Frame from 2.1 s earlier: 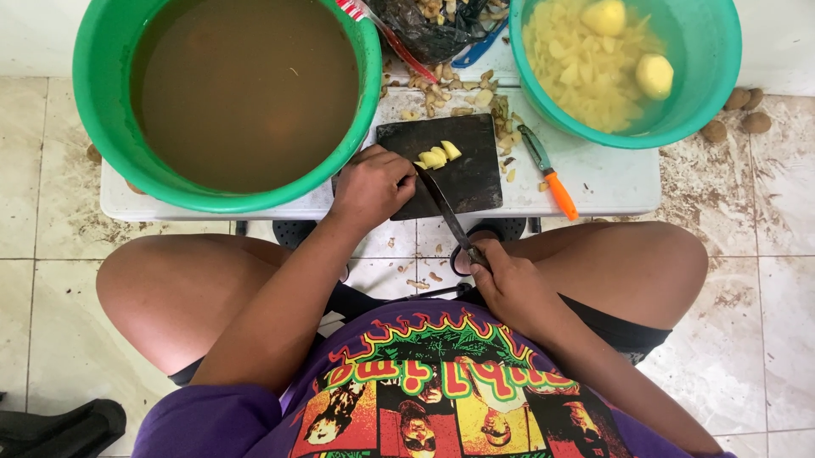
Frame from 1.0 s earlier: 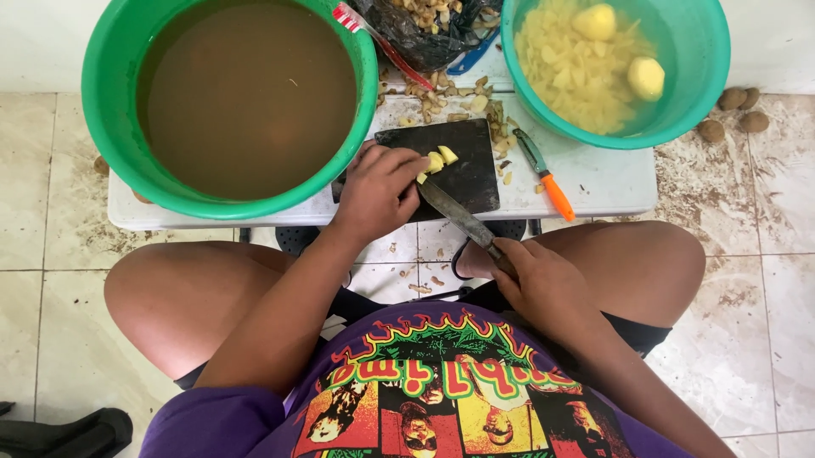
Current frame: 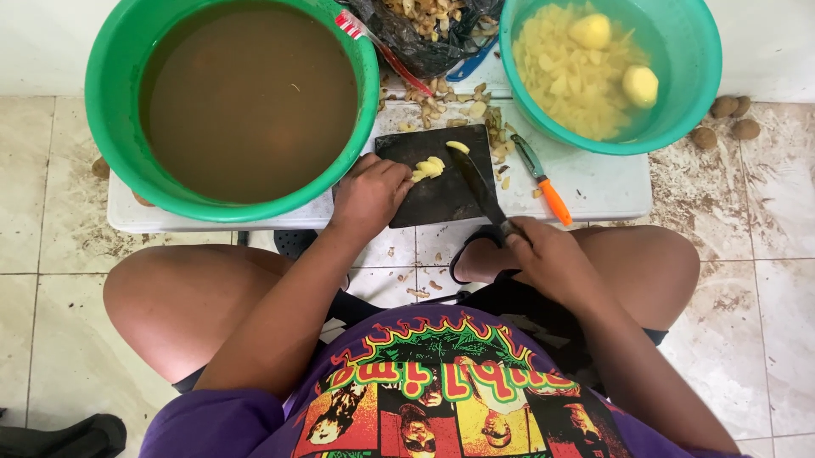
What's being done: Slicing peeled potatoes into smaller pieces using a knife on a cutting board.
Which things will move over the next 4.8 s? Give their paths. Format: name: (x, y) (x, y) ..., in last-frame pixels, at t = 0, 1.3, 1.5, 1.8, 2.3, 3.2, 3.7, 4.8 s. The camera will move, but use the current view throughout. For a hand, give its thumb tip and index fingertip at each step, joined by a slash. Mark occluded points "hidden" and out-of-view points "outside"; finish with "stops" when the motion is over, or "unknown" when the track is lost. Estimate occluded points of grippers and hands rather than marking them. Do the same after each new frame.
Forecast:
large kitchen knife: (493, 209) (475, 213) (475, 213) (483, 218) (483, 217) (491, 213) (529, 204) (581, 133)
bunch of potato slices: (428, 169) (431, 186) (432, 186) (435, 193) (434, 193) (448, 179) (490, 163) hidden
left hand: (406, 182)/(409, 177) (418, 192)/(415, 185) (421, 191)/(417, 186) (416, 197)/(411, 186) (413, 199)/(409, 185) (413, 197)/(425, 153) (412, 199)/(425, 183) (406, 227)/(420, 223)
right hand: (506, 240)/(507, 223) (510, 230)/(494, 227) (509, 230)/(496, 226) (526, 232)/(508, 231) (521, 231)/(503, 230) (533, 231)/(512, 229) (576, 228)/(553, 223) (583, 195)/(597, 172)

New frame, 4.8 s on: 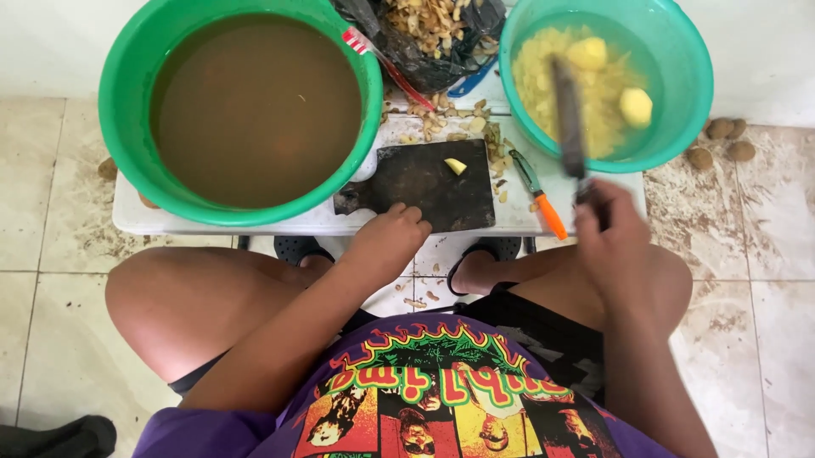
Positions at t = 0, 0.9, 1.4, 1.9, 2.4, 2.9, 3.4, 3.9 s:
large kitchen knife: (574, 146) (481, 226) (485, 226) (480, 233) (483, 236) (490, 241) stops
left hand: (406, 237)/(420, 233) (566, 81)/(572, 81) (535, 119)/(563, 95) (573, 70)/(596, 70) (567, 111)/(567, 72) (571, 157)/(603, 134) (574, 82)/(592, 84) (573, 169)/(590, 112)
right hand: (577, 206)/(591, 184) (510, 254)/(496, 228) (520, 255)/(505, 228) (518, 261)/(502, 237) (520, 267)/(505, 241) stops

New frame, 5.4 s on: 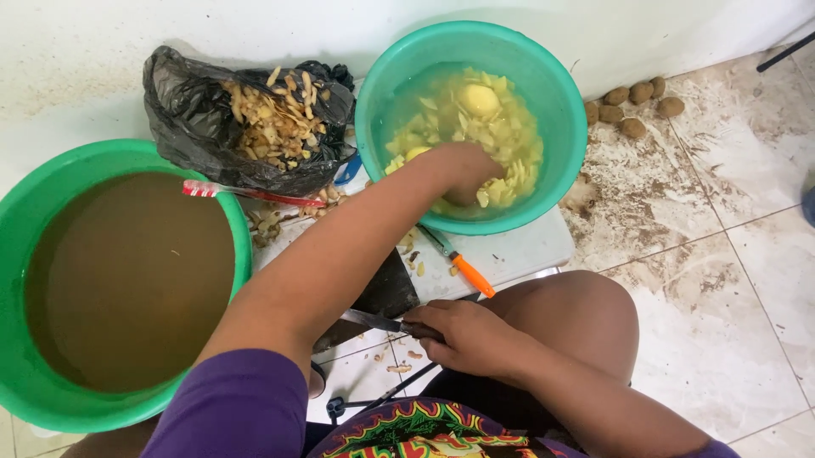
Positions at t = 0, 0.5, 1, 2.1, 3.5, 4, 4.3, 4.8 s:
large kitchen knife: (391, 324) (387, 324) (385, 324) (390, 265) (364, 291) stops
peeled potato wedge: (361, 261) (361, 261) (361, 261) (337, 260) (343, 259) stops
left hand: (465, 197)/(490, 182) (470, 151)/(490, 127) (454, 135)/(501, 120) (330, 270)/(333, 255) (334, 273)/(332, 270) stops
right hand: (430, 343)/(408, 321) (430, 342)/(408, 319) (431, 343)/(409, 320) (420, 298)/(416, 269) (393, 335)/(394, 301) (396, 333)/(397, 299) (393, 334)/(395, 302) (394, 337)/(395, 306)

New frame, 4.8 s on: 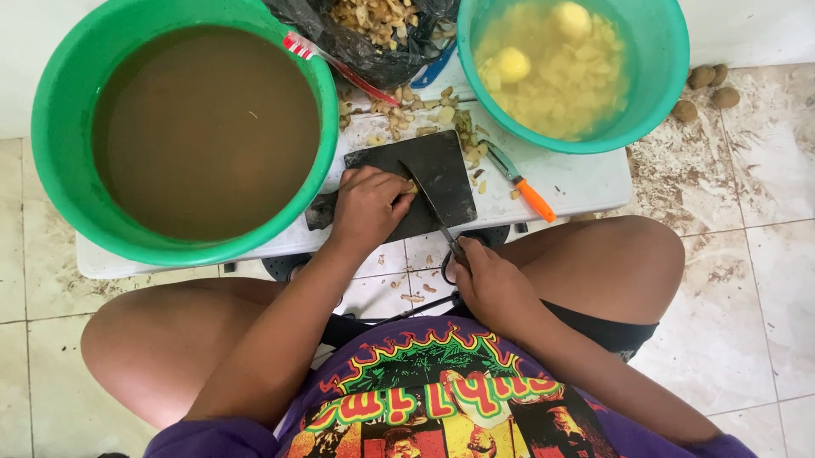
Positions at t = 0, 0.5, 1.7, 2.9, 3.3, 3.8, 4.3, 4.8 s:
large kitchen knife: (441, 223) (445, 231) (453, 235) (448, 232) (447, 233) (452, 238) (454, 234) (447, 232)
right hand: (459, 269)/(461, 242) (466, 276)/(467, 249) (478, 285)/(481, 256) (474, 285)/(477, 260) (471, 286)/(475, 261) (477, 284)/(481, 263) (479, 284)/(485, 262) (470, 283)/(475, 259)

